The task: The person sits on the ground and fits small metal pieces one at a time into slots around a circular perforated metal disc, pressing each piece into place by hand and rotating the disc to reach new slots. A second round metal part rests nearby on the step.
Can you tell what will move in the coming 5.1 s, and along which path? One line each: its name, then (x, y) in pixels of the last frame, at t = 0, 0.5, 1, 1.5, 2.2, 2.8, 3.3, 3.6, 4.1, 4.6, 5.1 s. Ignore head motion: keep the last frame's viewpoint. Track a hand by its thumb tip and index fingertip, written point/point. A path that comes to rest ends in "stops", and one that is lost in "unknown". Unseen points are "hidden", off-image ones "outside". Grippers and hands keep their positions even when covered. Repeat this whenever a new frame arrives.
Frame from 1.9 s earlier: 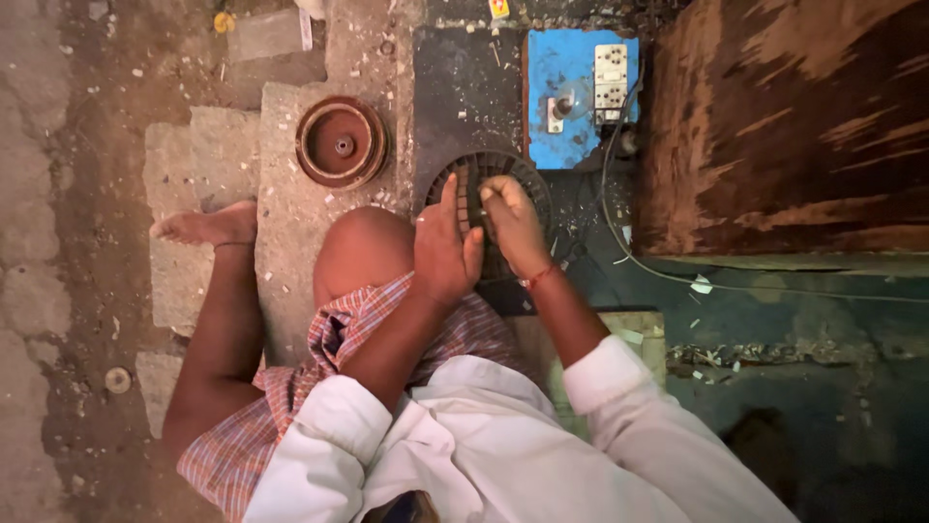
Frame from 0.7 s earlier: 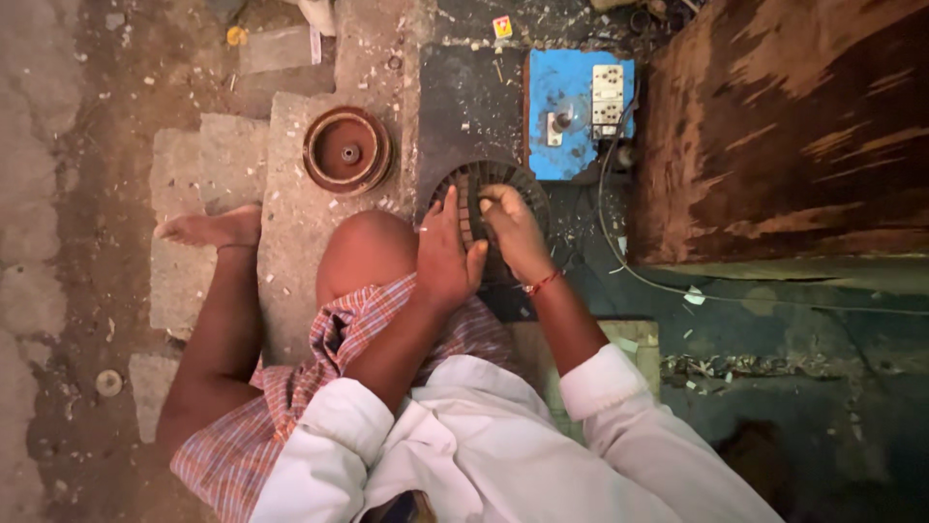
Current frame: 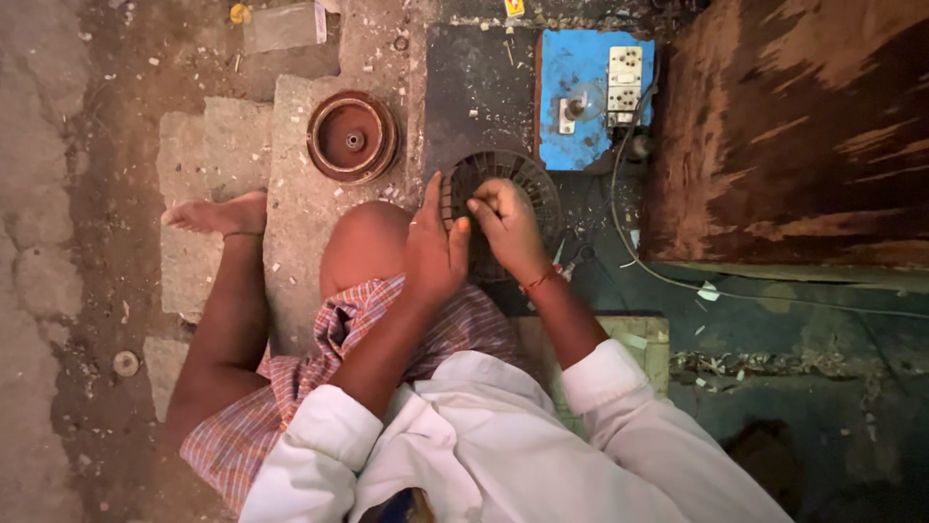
small slotted metal disc with shaft: (460, 212) (473, 200) (485, 179) (486, 178) (474, 206) (483, 200) (479, 213) (481, 221) (483, 225) (484, 232) (488, 225)
left hand: (463, 213)/(430, 169) (479, 210)/(446, 166) (490, 186)/(455, 142) (489, 183)/(454, 140) (478, 213)/(441, 168) (491, 208)/(455, 162) (487, 224)/(453, 179) (490, 232)/(455, 187) (491, 237)/(452, 192) (492, 247)/(454, 201) (502, 241)/(458, 194)
right hand: (470, 196)/(476, 191) (502, 190)/(488, 194) (497, 178)/(498, 175) (499, 186)/(499, 171) (486, 211)/(484, 200) (495, 192)/(496, 189) (492, 204)/(489, 197) (492, 213)/(492, 199) (496, 216)/(496, 203) (496, 224)/(497, 209) (498, 213)/(496, 197)

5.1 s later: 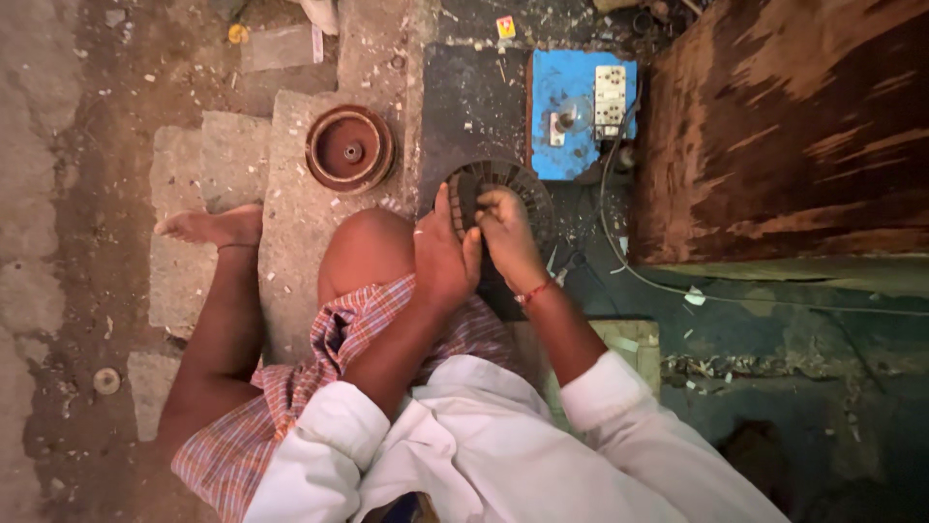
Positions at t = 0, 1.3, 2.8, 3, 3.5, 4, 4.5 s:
left hand: (478, 230)/(438, 186) (474, 211)/(451, 173) (460, 209)/(439, 173) (460, 210)/(438, 174) (465, 215)/(438, 176) (454, 208)/(433, 181) (474, 226)/(443, 181)

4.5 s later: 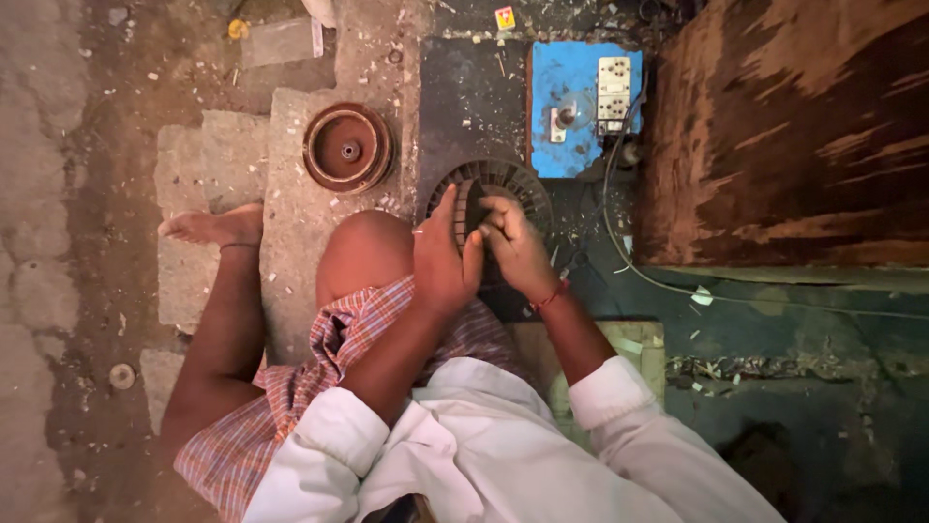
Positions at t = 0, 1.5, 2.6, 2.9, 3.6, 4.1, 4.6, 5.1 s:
small slotted metal disc with shaft: (470, 222) (475, 223) (476, 226) (473, 223) (457, 223) stops
left hand: (481, 231)/(448, 184) (486, 240)/(456, 192) (493, 256)/(458, 201) (484, 247)/(436, 196) (463, 235)/(416, 188) (460, 245)/(415, 191) (465, 252)/(416, 194) (471, 256)/(420, 195)
right hand: (487, 225)/(485, 203) (487, 212)/(482, 199) (493, 208)/(493, 201) (527, 205)/(527, 187) (533, 200)/(515, 205) (512, 220)/(510, 210) (486, 221)/(482, 212) (478, 219)/(479, 207)

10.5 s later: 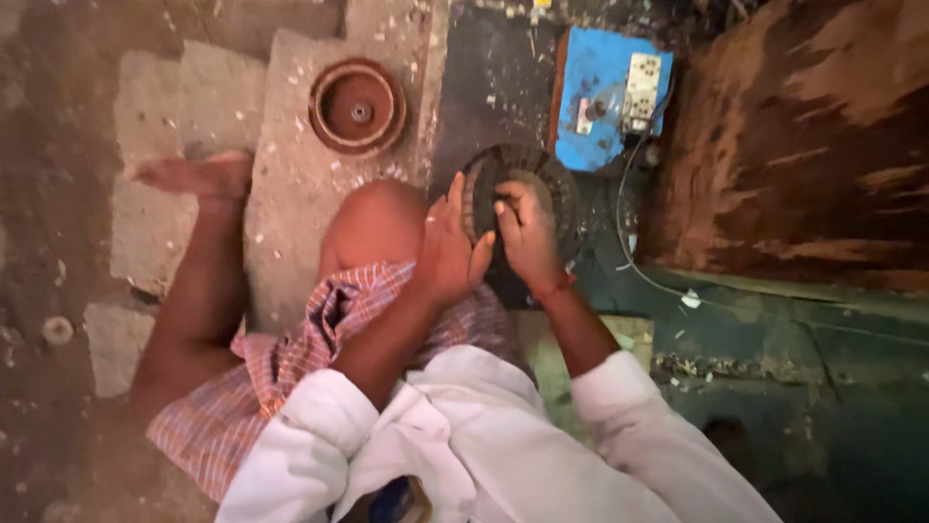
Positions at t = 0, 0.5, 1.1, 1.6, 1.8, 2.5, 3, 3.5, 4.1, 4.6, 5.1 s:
small slotted metal disc with shaft: (483, 200) (484, 202) (484, 202) (486, 204) (486, 203) (502, 206) (503, 218) stops
left hand: (491, 235)/(453, 175) (493, 239)/(458, 180) (491, 236)/(451, 174) (488, 234)/(450, 172) (489, 237)/(452, 171) (498, 203)/(489, 170) (507, 242)/(490, 188) (509, 253)/(492, 199) (511, 253)/(492, 198) (510, 252)/(492, 197) (509, 251)/(493, 208)
right hand: (501, 205)/(500, 192) (502, 206)/(502, 191) (500, 207)/(499, 195) (536, 210)/(534, 195) (533, 212)/(531, 194) (561, 208)/(565, 202) (522, 230)/(520, 221) (510, 227)/(511, 216) (509, 225)/(513, 216) (507, 231)/(508, 221) (505, 225)/(506, 221)

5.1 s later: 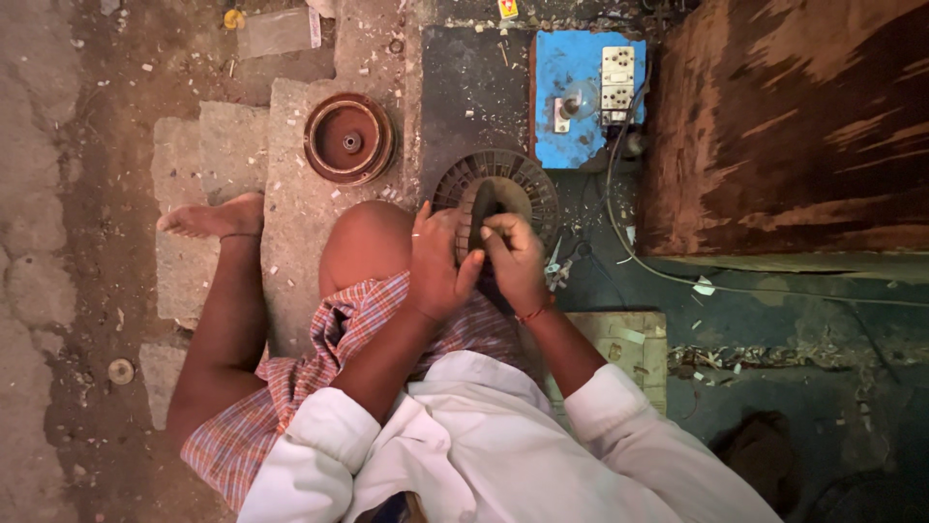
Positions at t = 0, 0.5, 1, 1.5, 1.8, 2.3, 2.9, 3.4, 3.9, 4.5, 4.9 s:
left hand: (483, 253)/(463, 213) (483, 252)/(460, 217) (484, 252)/(463, 217) (487, 254)/(464, 217) (484, 253)/(463, 216) (484, 253)/(459, 218) (483, 249)/(457, 214) (484, 250)/(455, 214) (490, 252)/(465, 213) (456, 207)/(447, 178) (459, 214)/(449, 182)
right hand: (486, 229)/(486, 225) (488, 218)/(483, 209) (491, 217)/(485, 205) (494, 225)/(487, 208) (493, 223)/(485, 209) (493, 223)/(486, 209) (484, 225)/(484, 207) (484, 212)/(481, 201) (487, 207)/(483, 191) (478, 223)/(481, 201) (480, 219)/(482, 203)

